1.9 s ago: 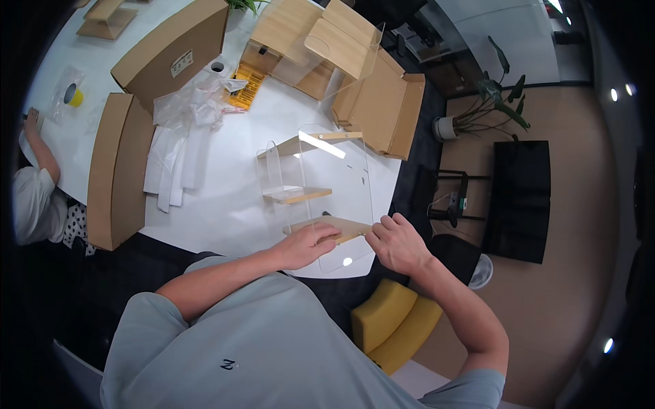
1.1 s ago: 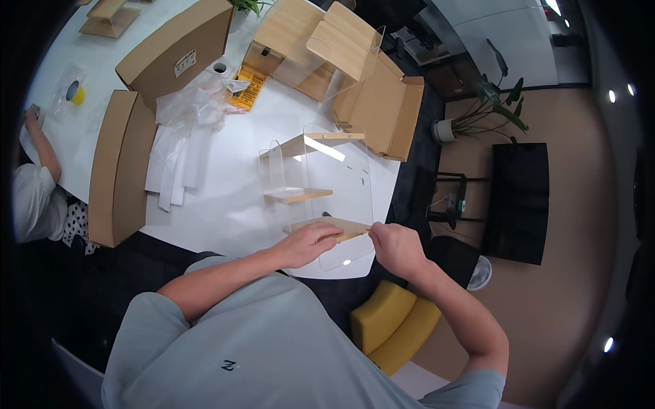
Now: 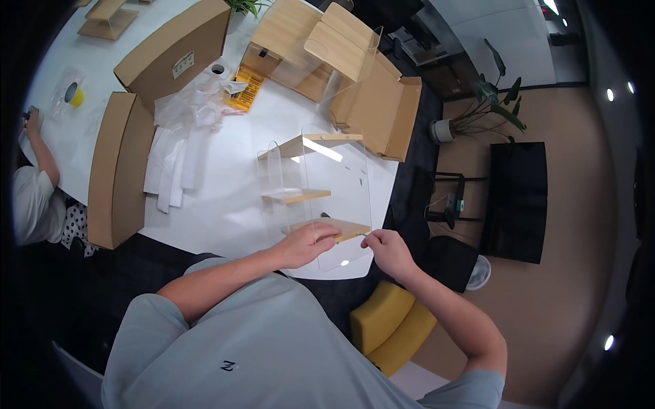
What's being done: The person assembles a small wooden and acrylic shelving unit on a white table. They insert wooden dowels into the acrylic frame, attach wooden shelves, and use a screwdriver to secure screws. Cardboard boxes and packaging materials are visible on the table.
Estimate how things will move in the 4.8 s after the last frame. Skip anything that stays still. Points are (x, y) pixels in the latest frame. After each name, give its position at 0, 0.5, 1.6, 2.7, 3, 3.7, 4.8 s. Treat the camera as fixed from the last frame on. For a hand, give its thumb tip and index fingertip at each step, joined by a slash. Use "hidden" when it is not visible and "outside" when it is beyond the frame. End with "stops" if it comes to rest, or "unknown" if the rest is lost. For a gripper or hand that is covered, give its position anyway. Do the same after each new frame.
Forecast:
small metal hex key: (365, 235) (365, 232) (361, 229) (380, 226) (370, 235) (362, 221) (368, 226)
left hand: (331, 242)/(338, 232) (331, 241)/(338, 231) (330, 240)/(337, 231) (302, 248)/(309, 227) (321, 239)/(327, 226) (308, 229)/(320, 219) (326, 231)/(337, 221)
right hand: (369, 236)/(365, 241) (373, 241)/(374, 240) (368, 237)/(372, 235) (384, 230)/(383, 231) (375, 240)/(375, 241) (370, 226)/(375, 229) (375, 228)/(370, 233)

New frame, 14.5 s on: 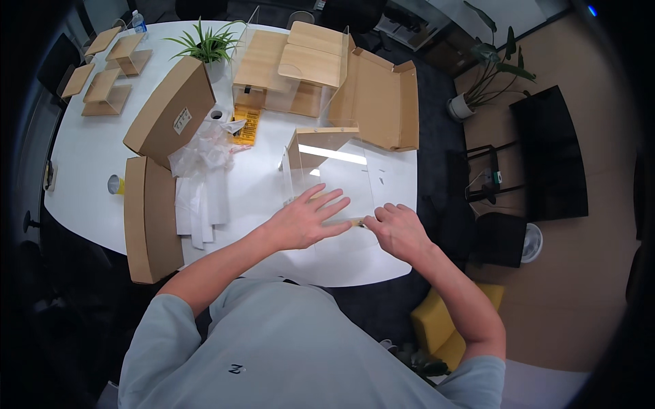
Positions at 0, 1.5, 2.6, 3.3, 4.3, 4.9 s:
wood and clear acrylic shelving unit: (325, 182) (327, 193) (317, 190) (337, 201) (338, 200) (343, 202)
small metal hex key: (363, 223) (376, 212) (356, 218) (354, 242) (329, 220) (326, 221)
left hand: (327, 228)/(350, 223) (297, 214)/(297, 220) (261, 224)/(288, 212) (281, 188)/(301, 196) (302, 197)/(314, 207) (305, 199)/(313, 211)
right hand: (377, 226)/(376, 226) (379, 213)/(380, 217) (364, 222)/(365, 221) (361, 245)/(362, 243) (338, 223)/(340, 223) (329, 224)/(334, 227)

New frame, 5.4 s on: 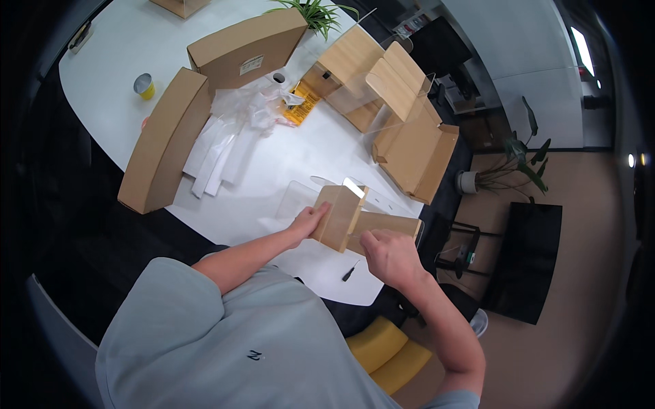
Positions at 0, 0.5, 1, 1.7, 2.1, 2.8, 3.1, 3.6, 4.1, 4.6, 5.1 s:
right hand: (368, 245)/(371, 246) (366, 245)/(366, 243) (361, 241)/(367, 241) (361, 243)/(366, 241) (359, 239)/(359, 239) (367, 242)/(366, 240) (361, 245)/(366, 245) (367, 243)/(369, 242) (366, 244)/(366, 241) (358, 245)/(365, 242) (355, 239)/(356, 250)

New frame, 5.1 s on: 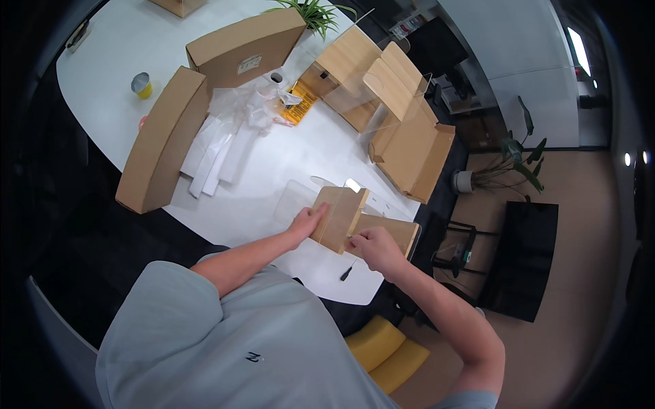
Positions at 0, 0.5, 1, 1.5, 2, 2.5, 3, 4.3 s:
small metal hex key: (350, 237) (364, 228) (353, 228) (348, 230) (356, 228) (350, 231) (350, 231) (359, 207)
left hand: (325, 203)/(318, 218) (324, 199)/(317, 214) (325, 197)/(317, 213) (324, 197)/(317, 214) (325, 199)/(316, 213) (323, 199)/(316, 214) (324, 200)/(316, 216) (326, 184)/(327, 202)
right hand: (354, 237)/(355, 249) (374, 233)/(377, 232) (367, 236)/(370, 236) (363, 237)/(364, 235) (363, 233)/(366, 239) (364, 239)/(366, 237) (352, 232)/(354, 241) (368, 223)/(370, 224)

